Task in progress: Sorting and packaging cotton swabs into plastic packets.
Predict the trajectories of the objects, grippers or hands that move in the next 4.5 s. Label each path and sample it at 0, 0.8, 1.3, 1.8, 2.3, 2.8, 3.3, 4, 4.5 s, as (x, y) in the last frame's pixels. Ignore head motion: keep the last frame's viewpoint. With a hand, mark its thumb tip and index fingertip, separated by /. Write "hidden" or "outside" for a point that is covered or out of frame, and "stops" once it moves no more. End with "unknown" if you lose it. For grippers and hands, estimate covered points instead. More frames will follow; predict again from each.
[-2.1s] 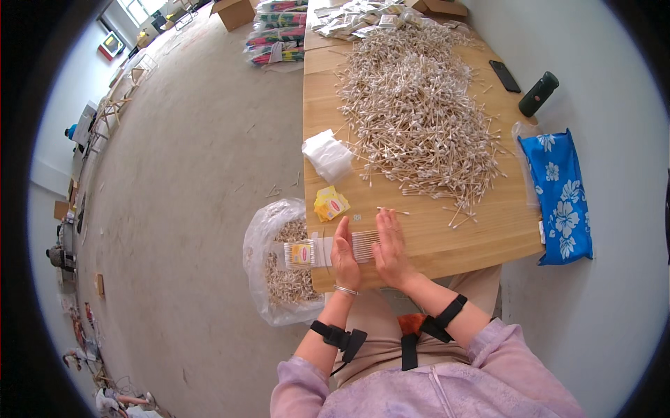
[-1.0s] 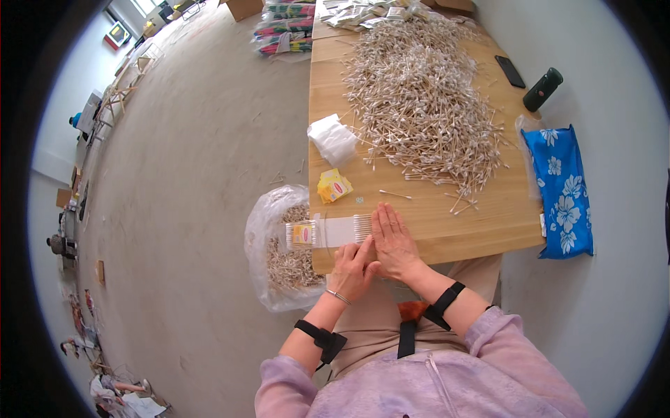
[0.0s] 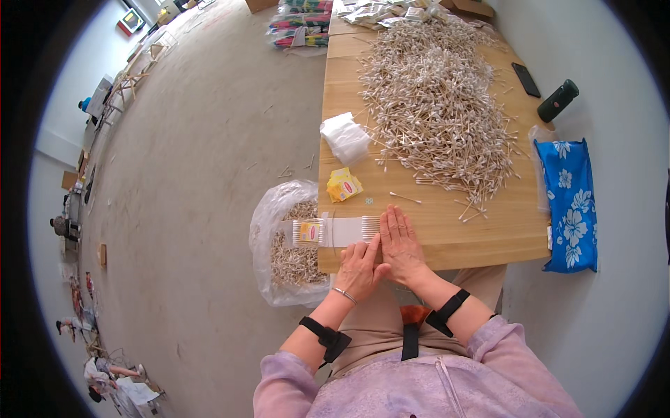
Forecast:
first bunch of cotton swabs: (373, 229) (373, 227) (372, 226) (373, 227) (375, 228) (377, 233) (364, 232) (352, 234) (339, 234)
left hand: (388, 266)/(376, 235) (390, 260)/(375, 228) (390, 255)/(374, 225) (386, 249)/(374, 223) (377, 248)/(372, 216) (375, 243)/(369, 216) (344, 224)/(345, 208) (333, 226)/(328, 208) (296, 223)/(293, 214)

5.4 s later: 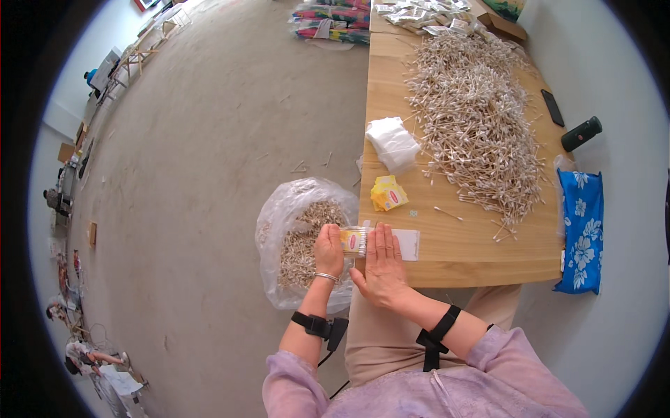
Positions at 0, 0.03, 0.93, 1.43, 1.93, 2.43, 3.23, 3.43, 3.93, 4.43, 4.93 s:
second bunch of cotton swabs: hidden hidden hidden hidden (435, 228) (429, 222) (448, 201) (452, 206) (449, 232) (442, 236) (432, 232)
left hand: (334, 224)/(339, 234) (334, 224)/(339, 233) (327, 223)/(334, 216) (426, 230)/(432, 210) (425, 231)/(429, 213) (416, 219)/(413, 200) (433, 208)/(446, 197) (443, 210)/(448, 201) (437, 235)/(441, 230) (432, 245)/(431, 218) (432, 246)/(429, 211)
right hand: (356, 271)/(376, 231) (359, 268)/(379, 228) (359, 245)/(368, 212) (471, 229)/(484, 215) (467, 212)/(470, 194) (445, 236)/(452, 225) (465, 239)/(468, 235) (478, 244)/(482, 240) (482, 227)/(481, 223) (475, 203)/(471, 195) (443, 221)/(441, 217)

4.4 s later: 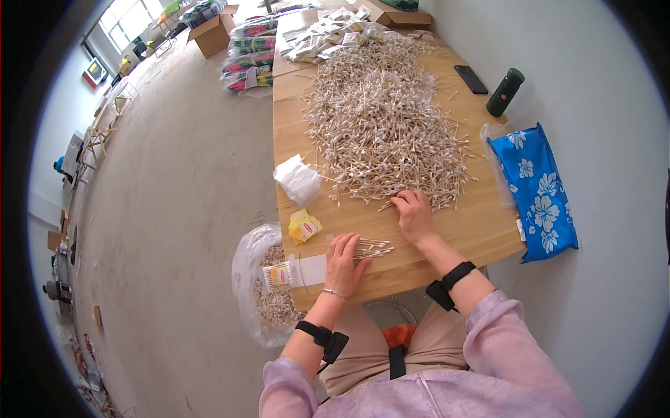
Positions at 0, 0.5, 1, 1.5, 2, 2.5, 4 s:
second bunch of cotton swabs: (372, 249) (361, 248) (369, 246) (352, 249) (359, 248) stops
left hand: (365, 259)/(355, 236) (367, 260)/(349, 230) (369, 258)/(351, 230) (353, 265)/(339, 237) (346, 259)/(334, 236) (332, 248)/(327, 231) (328, 239)/(332, 225)
right hand: (398, 207)/(392, 201) (370, 235)/(367, 231) (390, 232)/(393, 211) (360, 262)/(361, 232) (371, 273)/(377, 238) (375, 263)/(373, 251) (368, 231)/(369, 211)

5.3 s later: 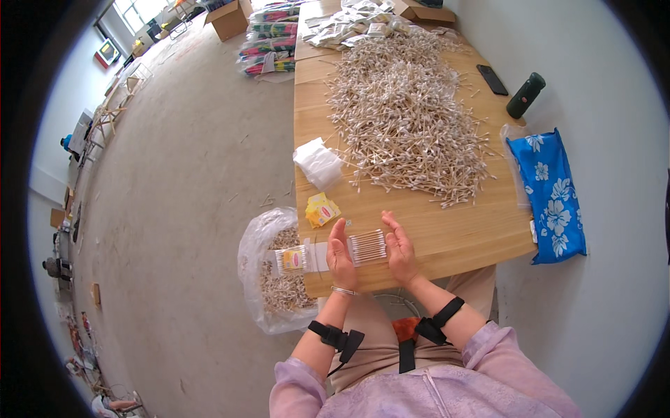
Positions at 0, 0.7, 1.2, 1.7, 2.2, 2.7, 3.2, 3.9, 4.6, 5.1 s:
left hand: (331, 239)/(338, 221) (331, 239)/(340, 221) (330, 241)/(335, 223) (332, 241)/(337, 222) (334, 240)/(338, 221) (335, 238)/(339, 221) (336, 239)/(341, 220) (344, 252)/(344, 236) (377, 285)/(365, 257) (379, 285)/(365, 256)
right hand: (387, 234)/(381, 218) (400, 228)/(399, 212) (420, 203)/(420, 199) (366, 230)/(364, 227) (371, 235)/(365, 224) (375, 232)/(369, 220) (372, 238)/(374, 214) (357, 278)/(370, 232) (366, 268)/(371, 230) (364, 272)/(371, 230)

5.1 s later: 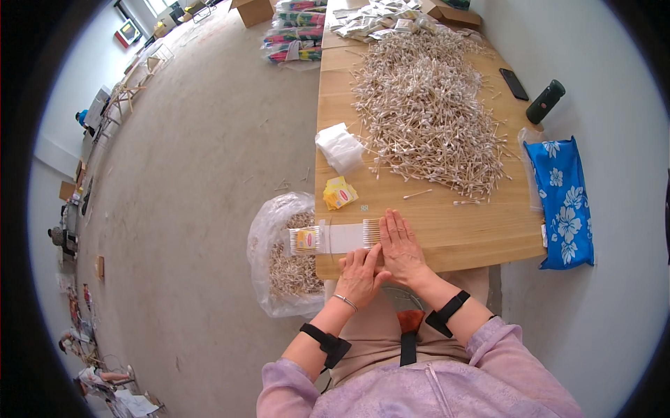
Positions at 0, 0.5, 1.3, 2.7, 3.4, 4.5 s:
second bunch of cotton swabs: (373, 233) (373, 232) (373, 232) (375, 234) (371, 238) (348, 240)
left hand: (389, 273)/(377, 242) (390, 270)/(375, 241) (389, 259)/(373, 231) (377, 252)/(370, 222) (368, 219)/(368, 214) (328, 223)/(337, 211)
right hand: (374, 260)/(385, 218) (376, 258)/(385, 218) (379, 257)/(385, 218) (376, 257)/(385, 218) (362, 268)/(383, 219) (344, 260)/(361, 224)

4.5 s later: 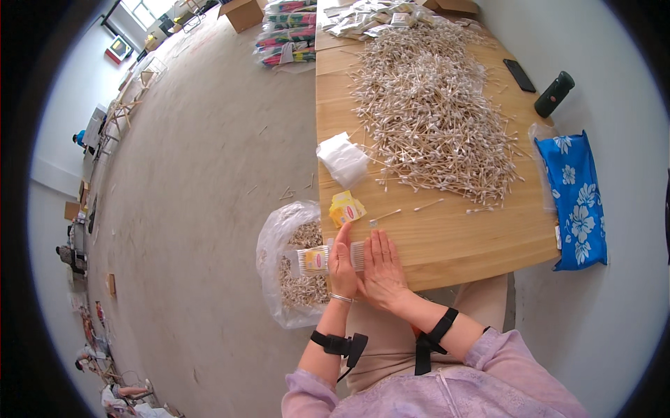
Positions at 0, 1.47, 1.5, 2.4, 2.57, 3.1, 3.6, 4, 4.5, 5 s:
second bunch of cotton swabs: (358, 256) (342, 256) (339, 257) (336, 257) (336, 256) (342, 258) hidden hidden hidden hidden
left hand: (337, 241)/(345, 225) (305, 246)/(305, 243) (306, 247)/(308, 245) (308, 244)/(315, 253) (308, 243)/(315, 251) (302, 243)/(318, 240) (308, 244)/(323, 248) (295, 261)/(307, 259) (328, 257)/(329, 254) (329, 250)/(328, 248)
right hand: (356, 275)/(370, 238) (343, 280)/(355, 240) (342, 281)/(354, 241) (335, 285)/(346, 244) (334, 282)/(344, 241) (344, 251)/(347, 224) (328, 253)/(327, 228) (328, 250)/(323, 232) unknown

